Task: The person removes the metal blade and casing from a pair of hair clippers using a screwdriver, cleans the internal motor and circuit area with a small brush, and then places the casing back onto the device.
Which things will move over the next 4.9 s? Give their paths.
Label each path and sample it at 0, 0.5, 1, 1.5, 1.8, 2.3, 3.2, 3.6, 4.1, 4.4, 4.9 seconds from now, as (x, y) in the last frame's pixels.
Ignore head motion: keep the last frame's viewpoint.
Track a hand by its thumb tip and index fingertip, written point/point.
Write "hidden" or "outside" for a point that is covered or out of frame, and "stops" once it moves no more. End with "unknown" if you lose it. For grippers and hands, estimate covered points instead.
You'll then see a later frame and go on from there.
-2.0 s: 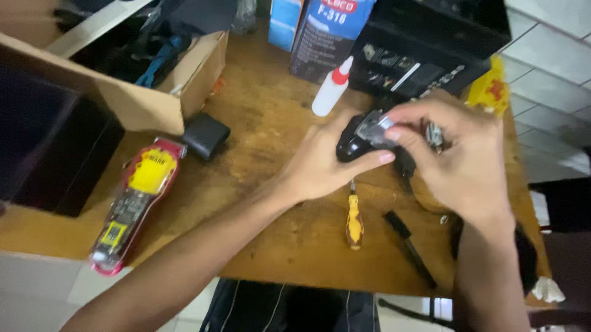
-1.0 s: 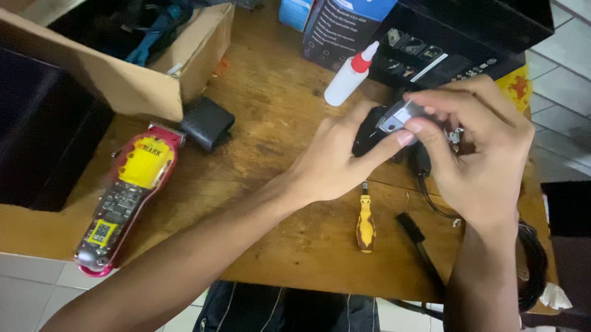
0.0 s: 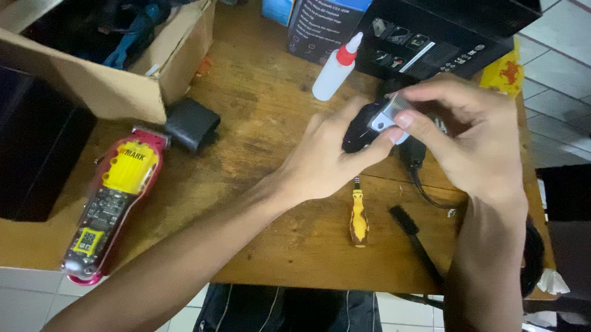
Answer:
left hand: (394, 139)/(378, 125) (398, 141)/(383, 124) (400, 144)/(384, 132) (398, 148)/(383, 131) (397, 146)/(381, 136) (394, 133)/(387, 123) (396, 133)/(388, 128) (396, 130)/(390, 121) (392, 130)/(389, 121) (394, 126)/(390, 122) (396, 124)/(393, 123)
right hand: (399, 116)/(399, 93) (406, 124)/(402, 101) (406, 124)/(400, 108) stops

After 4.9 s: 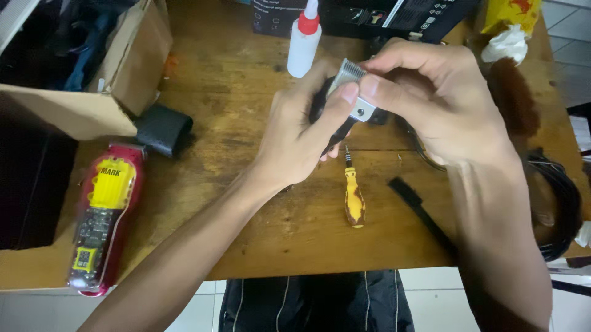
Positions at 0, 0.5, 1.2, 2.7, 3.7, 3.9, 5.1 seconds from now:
black hair clipper: (320, 105) (321, 106) (316, 110) (315, 108) (330, 123) (330, 125) (325, 125)
silver metal clipper blade: (352, 86) (351, 88) (352, 91) (350, 84) (341, 71) (343, 73) (334, 71)
left hand: (352, 92)/(356, 91) (356, 93)/(354, 89) (349, 98)/(349, 93) (350, 93)/(346, 86) (343, 71)/(343, 79) (344, 72)/(344, 77) (332, 68)/(337, 72)
right hand: (369, 88)/(362, 76) (368, 85)/(361, 79) (394, 51)/(391, 49) (360, 112)/(367, 104) (356, 88)/(373, 88) (365, 81)/(375, 84) (478, 135)/(521, 125)

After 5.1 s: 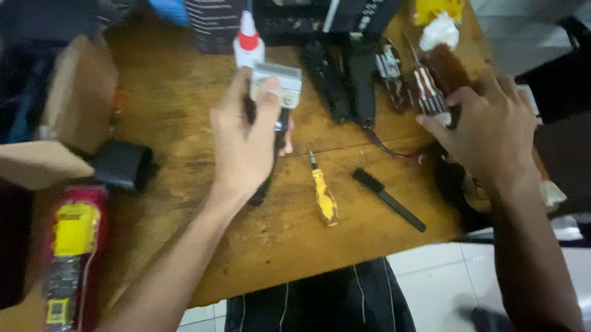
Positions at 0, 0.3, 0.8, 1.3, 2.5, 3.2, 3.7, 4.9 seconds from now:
black hair clipper: (278, 136) (281, 136) (285, 134) (284, 138) (280, 138) (283, 143) (300, 141) (313, 169)
silver metal clipper blade: (277, 85) (283, 86) (288, 86) (288, 89) (288, 86) (286, 88) (325, 130) (328, 179)
American flag screwdriver: (429, 92) (430, 93) (430, 96) (427, 109) (429, 148) (458, 159) (404, 243) (356, 271)
left hand: (273, 83)/(281, 85) (282, 87)/(287, 92) (287, 88)/(289, 93) (289, 90)/(290, 88) (290, 90)/(287, 92) (289, 90)/(279, 71) (329, 139)/(304, 116) (328, 186)/(308, 152)
right hand: (426, 123)/(459, 108) (436, 118)/(467, 107) (543, 44)/(523, 46) (523, 63)/(495, 69) (491, 87)/(484, 69) (518, 168)/(510, 139) (432, 267)/(415, 236) (377, 277)/(344, 267)

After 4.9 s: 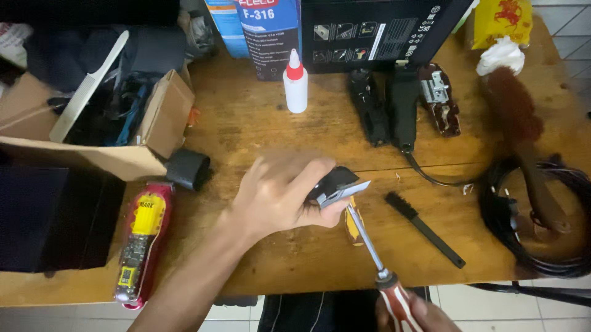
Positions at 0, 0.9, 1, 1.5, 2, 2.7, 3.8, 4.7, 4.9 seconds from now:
black hair clipper: (331, 183) (338, 192) (339, 192) (339, 197) (336, 198) (336, 190) (339, 203) (335, 203) (334, 205)
silver metal clipper blade: (344, 192) (346, 204) (346, 204) (347, 209) (344, 211) (346, 200) (347, 216) (343, 215) (342, 219)
American flag screwdriver: (392, 290) (397, 296) (396, 296) (398, 301) (397, 313) (390, 305) (399, 321) (389, 320) (383, 324)
left hand: (344, 199)/(325, 168) (347, 208)/(327, 181) (347, 206)/(328, 181) (344, 210)/(329, 185) (341, 211)/(326, 184) (345, 202)/(329, 174) (344, 211)/(323, 192) stops
right hand: (419, 303)/(386, 287) (420, 314)/(401, 302) (418, 311)/(400, 300) (427, 304)/(406, 331) (424, 315)/outside (407, 319)/(386, 327) (412, 331)/(404, 322) (409, 304)/outside (389, 315)/outside

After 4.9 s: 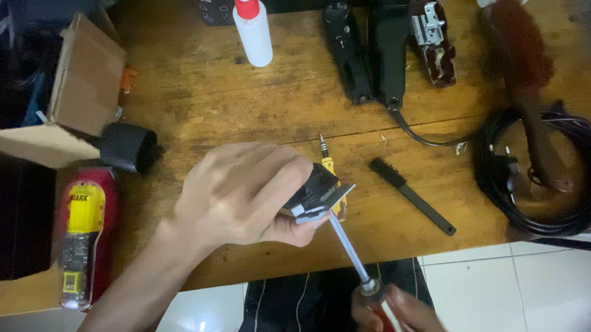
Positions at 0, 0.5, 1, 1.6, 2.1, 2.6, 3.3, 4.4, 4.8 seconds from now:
black hair clipper: (315, 187) (311, 178) (314, 192) (312, 194) (319, 205) (320, 211) (309, 183) (334, 201) (339, 204)
silver metal clipper blade: (326, 204) (326, 194) (326, 212) (325, 216) (336, 229) (335, 234) (346, 190) (372, 214) (375, 216)
American flag screwdriver: (374, 295) (362, 287) (385, 297) (384, 300) (393, 308) (400, 312) (485, 244) (430, 168) (424, 166)
left hand: (325, 199)/(302, 172) (328, 190)/(304, 154) (310, 208)/(293, 171) (314, 215)/(299, 171) (316, 218)/(293, 178) (307, 221)/(294, 182) (310, 213)/(315, 171) (337, 225)/(355, 199) (345, 233)/(349, 207)
right hand: (380, 287)/(365, 318) (379, 303)/(355, 297) (411, 302)/(384, 301) (395, 302)/(379, 298) (405, 313)/(402, 299) (424, 307)/(406, 317) (445, 265)/(445, 258) (383, 200)/(391, 185) (390, 207)/(395, 194)

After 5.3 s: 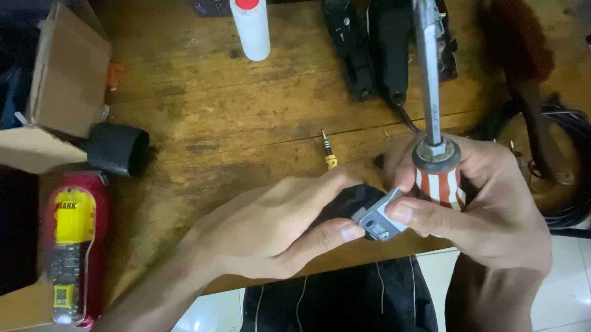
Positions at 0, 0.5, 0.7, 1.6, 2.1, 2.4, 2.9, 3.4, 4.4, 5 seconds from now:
black hair clipper: (346, 206) (280, 172) (278, 160) (279, 166) (280, 160) (279, 157) (278, 158) (289, 170) (292, 168) (282, 158)
silver metal clipper blade: (383, 217) (306, 99) (288, 90) (287, 94) (286, 87) (286, 85) (290, 86) (321, 119) (325, 116) (310, 98)
American flag screwdriver: (437, 166) (513, 135) (471, 119) (364, 7) outside (363, 1) outside (358, 87) (356, 84) (431, 39)
left hand: (354, 232)/(358, 210) (294, 122)/(305, 114) (281, 98)/(294, 108) (275, 100)/(294, 111) (272, 95)/(291, 105) (268, 95)/(291, 105) (268, 96)/(294, 107) (297, 115)/(315, 120) (306, 110)/(321, 115) (286, 93)/(310, 119)
right hand: (397, 211)/(405, 195) (469, 146)/(487, 157) (432, 129)/(464, 146) (353, 26)/(365, 3) (362, 23)/outside (363, 25)/outside (387, 8)/outside (321, 111)/(320, 99) (318, 108)/(334, 100) (404, 109)/(388, 3)

